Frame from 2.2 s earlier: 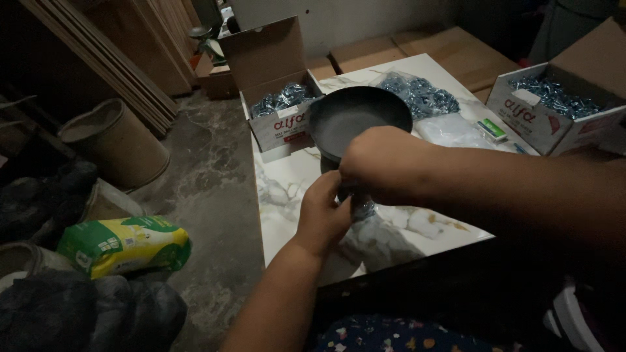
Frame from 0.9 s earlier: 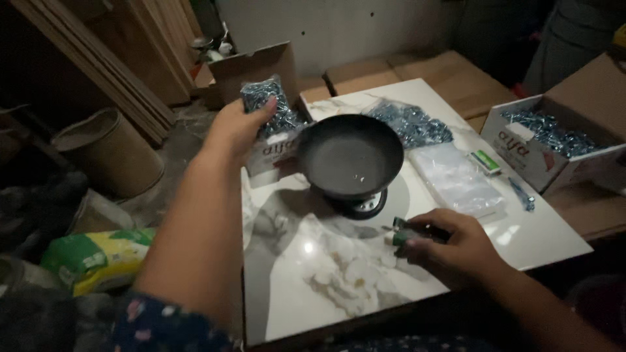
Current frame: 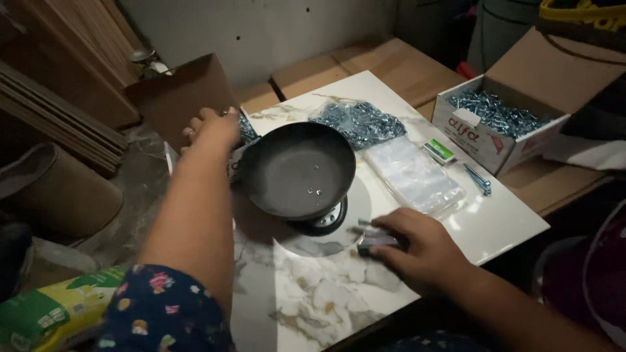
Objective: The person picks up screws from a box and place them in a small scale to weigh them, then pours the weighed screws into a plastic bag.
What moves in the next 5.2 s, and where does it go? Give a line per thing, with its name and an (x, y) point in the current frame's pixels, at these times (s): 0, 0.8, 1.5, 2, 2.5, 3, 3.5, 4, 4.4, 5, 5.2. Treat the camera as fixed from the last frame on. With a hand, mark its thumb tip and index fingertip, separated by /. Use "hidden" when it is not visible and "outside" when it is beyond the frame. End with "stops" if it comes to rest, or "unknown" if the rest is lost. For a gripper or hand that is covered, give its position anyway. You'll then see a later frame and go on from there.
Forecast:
green and metal stapler: (379, 238) (389, 282) stops
clear plastic bag of screws: (245, 127) (223, 139) stops
clear plastic bag of screws: (383, 127) (364, 129) (391, 121) (350, 218) (307, 250) (306, 259) (310, 256) (313, 257) (309, 265) (307, 261) (314, 263)
left hand: (230, 108)/(206, 117) (285, 284)/(280, 262) (289, 291)/(284, 269) (342, 287)/(304, 207) (328, 271)/(318, 234) (275, 240)/(290, 235) (291, 234)/(296, 226) (295, 235)/(299, 226) (285, 233)/(293, 226) (287, 249)/(284, 243) (289, 260)/(293, 263)
right hand: (374, 251)/(375, 223) (370, 146)/(367, 123) (399, 93)/(405, 89) (353, 150)/(351, 172) (319, 261)/(310, 239) (308, 249)/(329, 241) (318, 237)/(319, 223) (323, 228)/(335, 224) (319, 263)/(314, 250) (311, 254)/(303, 243) (319, 242)/(303, 238)

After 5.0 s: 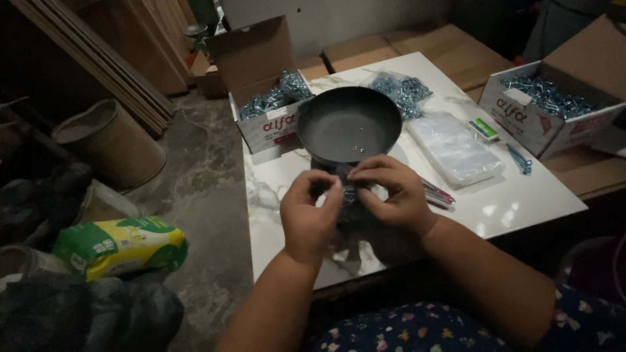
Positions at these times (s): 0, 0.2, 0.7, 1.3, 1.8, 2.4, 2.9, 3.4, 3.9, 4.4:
green and metal stapler: (436, 194) (436, 194) (436, 194) (436, 194) (436, 194) hidden hidden hidden (406, 183) (362, 189)
left hand: (337, 182)/(336, 177) (341, 188)/(345, 188) (344, 195)/(346, 185) (341, 185)/(344, 180) (340, 187)/(350, 179) (342, 186)/(347, 181) (345, 188)/(353, 190) (345, 190)/(347, 186) stops
right hand: (358, 189)/(352, 178) (365, 182)/(352, 175) (359, 189)/(347, 179) (359, 188)/(351, 177) (355, 191)/(356, 182) (372, 188)/(356, 183) (356, 188)/(353, 181) (363, 184)/(360, 174) (405, 193)/(409, 169) (378, 192)/(384, 190)

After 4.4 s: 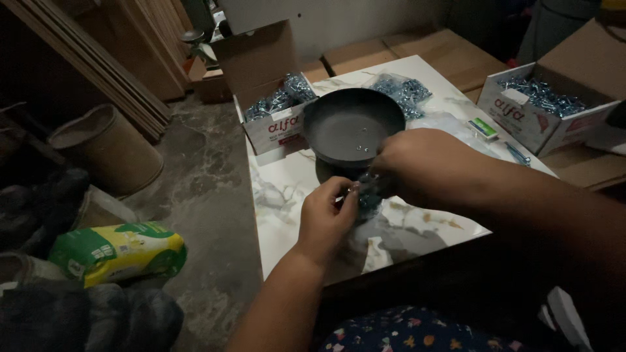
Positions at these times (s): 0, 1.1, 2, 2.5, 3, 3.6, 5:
green and metal stapler: (375, 182) hidden (381, 167) (418, 189) (416, 171) (433, 174) (433, 174)
clear plastic bag of screws: (365, 199) (353, 201) (362, 199) (257, 80) (256, 87) (256, 94) (256, 94)
clear plastic bag of screws: (410, 108) (410, 108) (410, 108) (410, 108) (410, 108) (408, 99) (354, 208)
left hand: (354, 191)/(356, 188) (372, 201)/(362, 187) (374, 214)/(360, 175) (239, 68)/(236, 65) (262, 79)/(236, 75) (336, 218)/(328, 195) (368, 221)/(358, 194)
right hand: (386, 188)/(391, 186) (358, 194)/(374, 189) (398, 178)/(395, 155) (414, 203)/(413, 182) (406, 194)/(415, 177) (421, 114)/(418, 106) (349, 173)/(352, 173)

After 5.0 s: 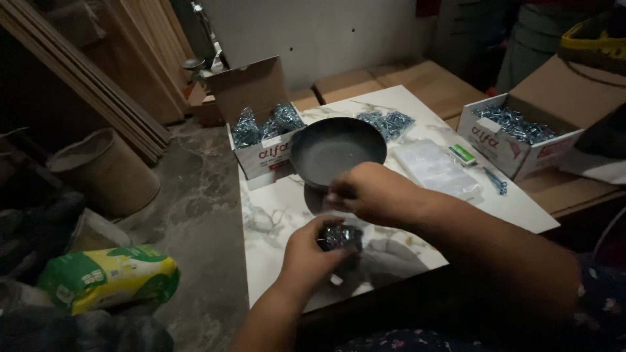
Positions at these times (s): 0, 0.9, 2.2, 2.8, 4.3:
left hand: (354, 250)/(344, 222) (329, 213)/(328, 213) (331, 201)/(339, 197) (331, 215)/(327, 208) (335, 215)/(338, 217)
right hand: (333, 204)/(336, 204) (358, 223)/(361, 219) (355, 224)/(345, 221) (347, 220)/(341, 215) (351, 219)/(342, 215)

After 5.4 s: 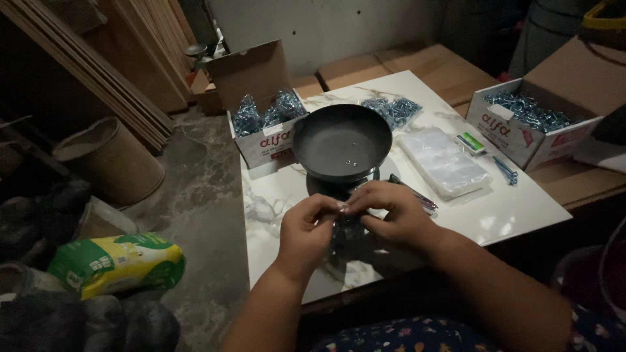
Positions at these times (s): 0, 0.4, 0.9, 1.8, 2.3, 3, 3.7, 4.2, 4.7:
green and metal stapler: (421, 198) (421, 198) (421, 198) (392, 193) (346, 208) hidden hidden (378, 192) (402, 206)
clear plastic bag of screws: (346, 228) (345, 229) (344, 226) (351, 223) (347, 228) (348, 231) (344, 228) (344, 224) (260, 91)
left hand: (336, 212)/(343, 208) (333, 211)/(345, 209) (330, 213)/(342, 207) (336, 215)/(337, 209) (337, 218)/(336, 213) (337, 217)/(336, 211) (355, 217)/(346, 213) (354, 242)/(334, 200) (259, 91)/(238, 83)
right hand: (357, 216)/(348, 213) (354, 218)/(350, 214) (351, 210)/(346, 201) (398, 202)/(394, 183) (362, 213)/(372, 208) (343, 212)/(353, 209) (340, 217)/(355, 210) (393, 200)/(387, 184) (409, 219)/(406, 204)

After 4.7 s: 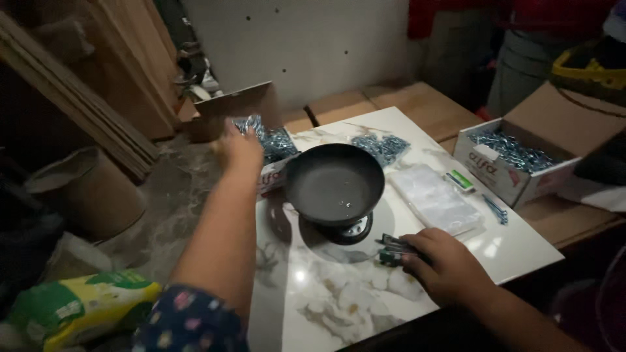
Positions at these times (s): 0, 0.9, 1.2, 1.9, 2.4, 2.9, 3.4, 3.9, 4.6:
green and metal stapler: (399, 251) (416, 258) stops
clear plastic bag of screws: (249, 129) (248, 144) stops
clear plastic bag of screws: (392, 148) (384, 145) (392, 145) (368, 262) (332, 267) (335, 268) (335, 270) (331, 287) (339, 288)
left hand: (248, 129)/(227, 121) (316, 272)/(310, 248) (310, 272)/(306, 249) (391, 292)/(374, 255) (319, 292)/(334, 251) (325, 248)/(337, 243) (330, 238)/(330, 234) (327, 236)/(332, 234) (326, 263)/(323, 261)
right hand: (404, 259)/(400, 242) (396, 164)/(388, 163) (402, 127)/(401, 123) (390, 211)/(394, 215) (361, 237)/(356, 223) (356, 239)/(350, 233) (346, 244)/(347, 224) (344, 267)/(333, 256) (350, 259)/(335, 251)

